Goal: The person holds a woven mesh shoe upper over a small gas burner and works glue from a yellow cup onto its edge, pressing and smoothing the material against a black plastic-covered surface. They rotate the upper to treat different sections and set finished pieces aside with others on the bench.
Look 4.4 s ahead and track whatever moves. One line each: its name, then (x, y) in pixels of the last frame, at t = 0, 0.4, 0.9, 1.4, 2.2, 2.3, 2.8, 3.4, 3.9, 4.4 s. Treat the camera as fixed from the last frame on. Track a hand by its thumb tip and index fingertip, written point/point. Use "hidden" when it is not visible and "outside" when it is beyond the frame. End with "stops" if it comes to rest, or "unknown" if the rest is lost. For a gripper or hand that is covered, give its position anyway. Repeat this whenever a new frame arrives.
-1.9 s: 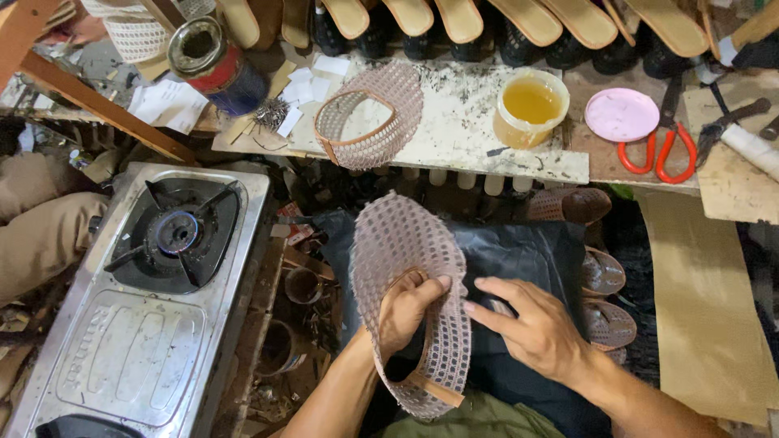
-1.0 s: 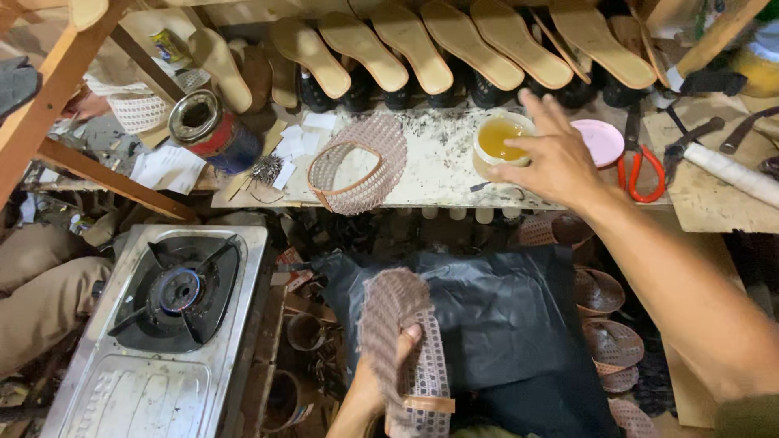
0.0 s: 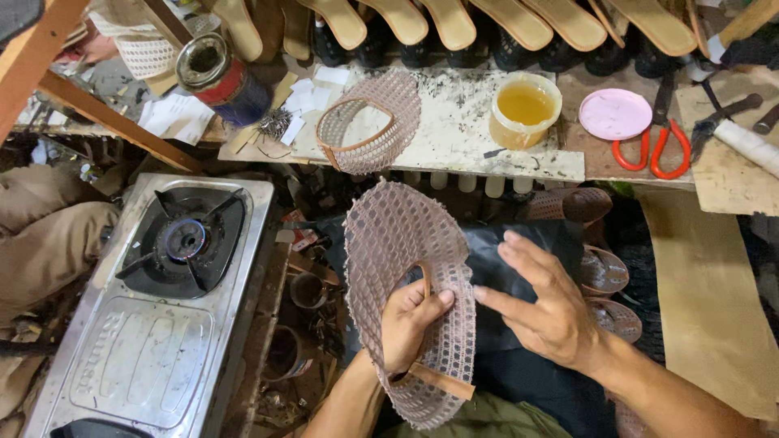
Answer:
pink woven mesh shoe upper: (409, 296) (408, 285) (411, 324) (391, 322) (422, 333) (425, 335) (442, 338) (403, 311) (361, 343) (400, 334)
left hand: (448, 293)/(464, 289) (434, 273)/(445, 265) (432, 299)/(440, 288) (403, 290)/(409, 285) (438, 310)/(439, 278) (444, 304)/(453, 283) (435, 293)/(450, 283) (417, 276)/(429, 270) (400, 287)/(413, 288) (416, 276)/(431, 285)
right hand: (505, 304)/(480, 291) (497, 318)/(467, 314) (480, 256)/(477, 226) (523, 138)/(532, 122) (500, 307)/(474, 299) (497, 301)/(475, 290) (502, 309)/(478, 304) (502, 297)/(483, 289) (510, 144)/(525, 106) (483, 293)/(471, 264)

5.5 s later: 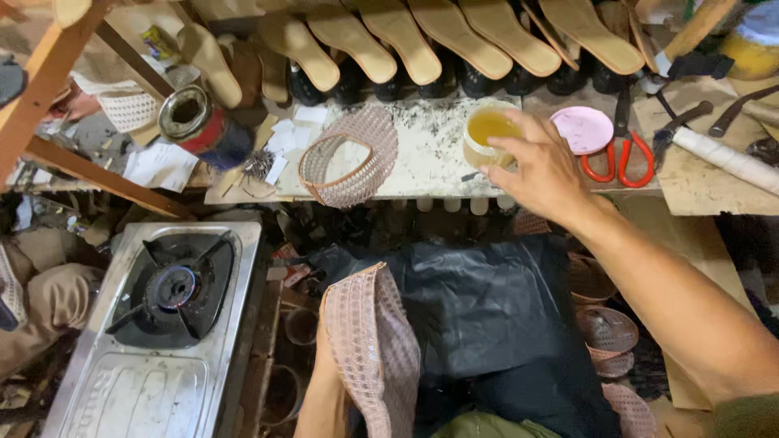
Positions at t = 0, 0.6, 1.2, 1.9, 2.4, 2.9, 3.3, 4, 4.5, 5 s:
pink woven mesh shoe upper: (372, 347) (398, 341) (417, 354) (390, 356) (386, 357) (417, 360) (412, 363) (381, 359) (383, 363) (414, 347)
left hand: (361, 286)/(370, 272) (395, 277)/(406, 265) (413, 288)/(428, 275) (383, 285)/(402, 278) (382, 281)/(394, 279) (422, 286)/(437, 276) (411, 289)/(434, 279) (401, 317)/(415, 315) (402, 319)/(417, 314) (447, 317)/(462, 306)
right hand: (485, 173)/(491, 140) (476, 275)/(468, 250) (477, 306)/(452, 303) (467, 228)/(466, 198) (497, 169)/(508, 161) (481, 297)/(454, 279) (478, 303)/(455, 297) (472, 229)/(471, 209) (495, 171)/(513, 172) (484, 299)/(454, 282)

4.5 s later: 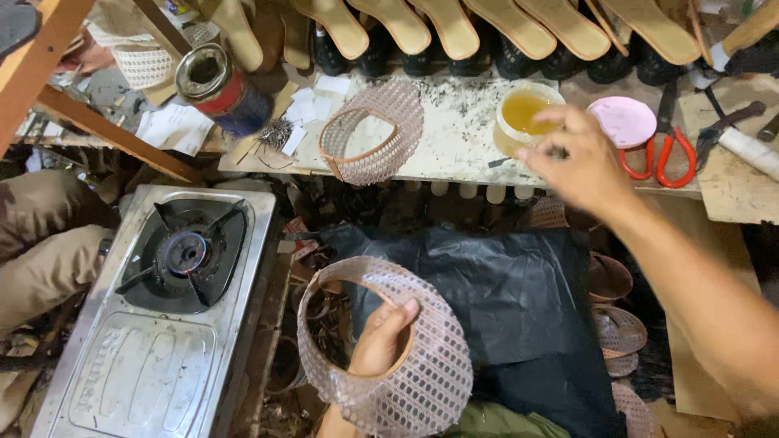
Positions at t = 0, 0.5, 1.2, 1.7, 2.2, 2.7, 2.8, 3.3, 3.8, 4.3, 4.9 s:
pink woven mesh shoe upper: (389, 347) (423, 334) (417, 319) (412, 280) (404, 274) (415, 263) (422, 267) (421, 275) (425, 280) (406, 271) (394, 282)
left hand: (412, 304)/(428, 301) (460, 306)/(476, 297) (452, 291)/(470, 282) (438, 236)/(456, 242) (440, 249)/(457, 253) (452, 239)/(472, 237) (461, 242)/(481, 239) (466, 258)/(483, 255) (469, 260)/(481, 254) (451, 259)/(469, 254) (441, 263)/(461, 262)
right hand: (522, 160)/(540, 163) (500, 292)/(472, 272) (517, 296)/(487, 284) (487, 284)/(480, 227) (513, 161)/(527, 124) (515, 246)/(491, 221) (510, 244)/(482, 220) (508, 237)/(486, 223) (506, 230)/(484, 215) (491, 258)/(477, 209) (530, 182)/(530, 177)

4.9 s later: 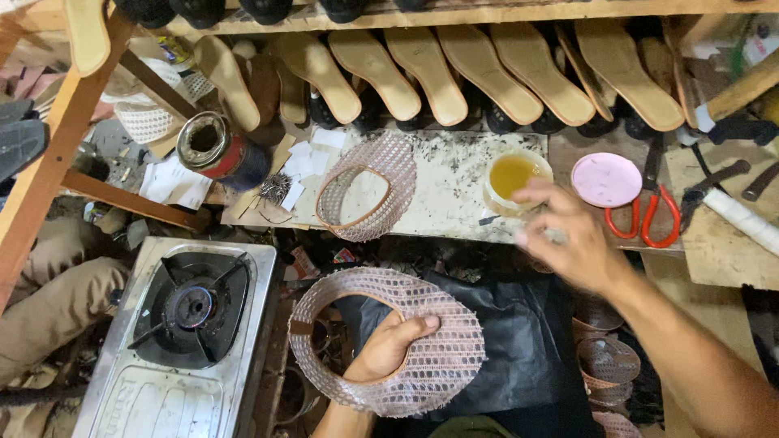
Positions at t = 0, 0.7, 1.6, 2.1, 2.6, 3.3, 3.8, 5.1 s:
pink woven mesh shoe upper: (389, 342) (403, 360) (399, 352) (382, 341) (382, 334) (399, 344) (382, 334) (390, 337)
left hand: (434, 323)/(453, 321) (455, 348)/(473, 335) (450, 340)/(467, 327) (436, 316)/(453, 308) (429, 316)/(440, 299) (446, 340)/(467, 310) (431, 318)/(447, 294) (438, 314)/(451, 289)
right hand: (518, 245)/(518, 239) (500, 319)/(474, 313) (500, 320)/(481, 318) (501, 312)/(477, 307) (499, 217)/(508, 184) (500, 318)/(472, 298) (499, 316)/(477, 309) (499, 317)/(477, 299)

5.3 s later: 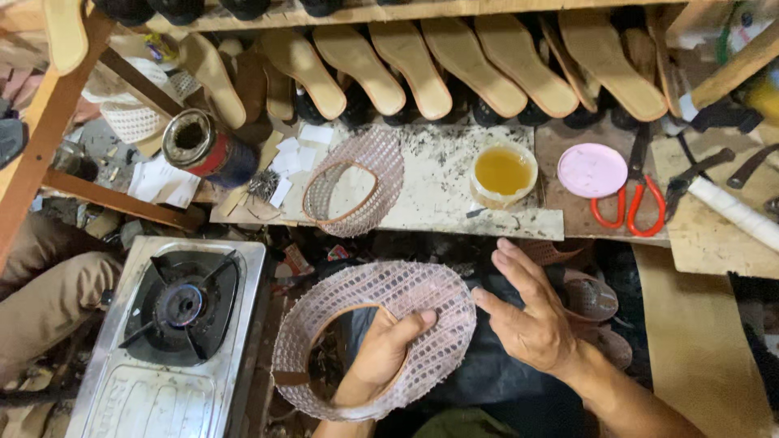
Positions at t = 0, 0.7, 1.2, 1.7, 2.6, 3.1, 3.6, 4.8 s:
pink woven mesh shoe upper: (377, 338) (400, 312) (525, 293) outside (585, 435) (603, 424) hidden hidden
pink woven mesh shoe upper: (353, 180) (353, 180) (353, 180) (353, 180) (353, 180) (353, 180) (353, 180) (401, 332)
left hand: (431, 317)/(443, 292) (394, 260)/(373, 235) (462, 297)/(449, 243) (497, 328)/(507, 284) (522, 378)/(538, 349) outside (427, 271)/(426, 236) (413, 288)/(418, 282)
right hand: (492, 300)/(468, 284) outside/(477, 340) (573, 415)/(661, 381) outside (602, 428)/(632, 432) (572, 415)/outside (602, 363)/(621, 365) (465, 333)/(476, 268)

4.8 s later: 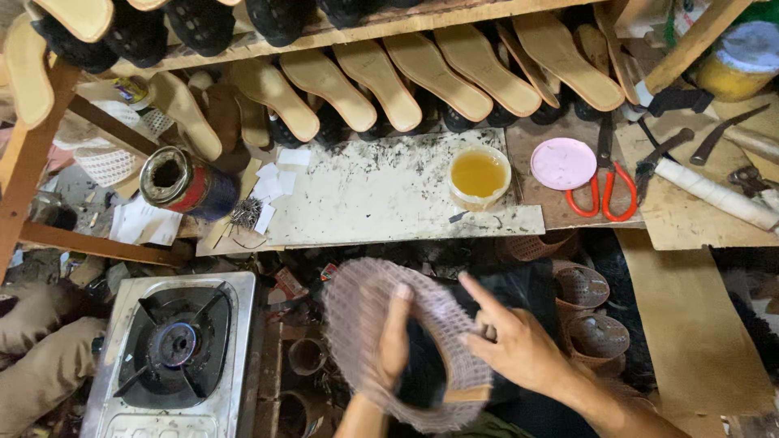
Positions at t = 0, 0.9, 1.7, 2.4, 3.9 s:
pink woven mesh shoe upper: (402, 343) (398, 339) (377, 341) (401, 335) (408, 316)
left hand: (408, 298)/(412, 291) (419, 302)/(424, 286) (396, 290)/(406, 280) (409, 298)/(417, 279) (422, 281)/(433, 280)
right hand: (465, 336)/(467, 269) (475, 297)/(461, 272) (479, 287)/(458, 278) (479, 258)/(470, 244) (462, 238)/(460, 209)

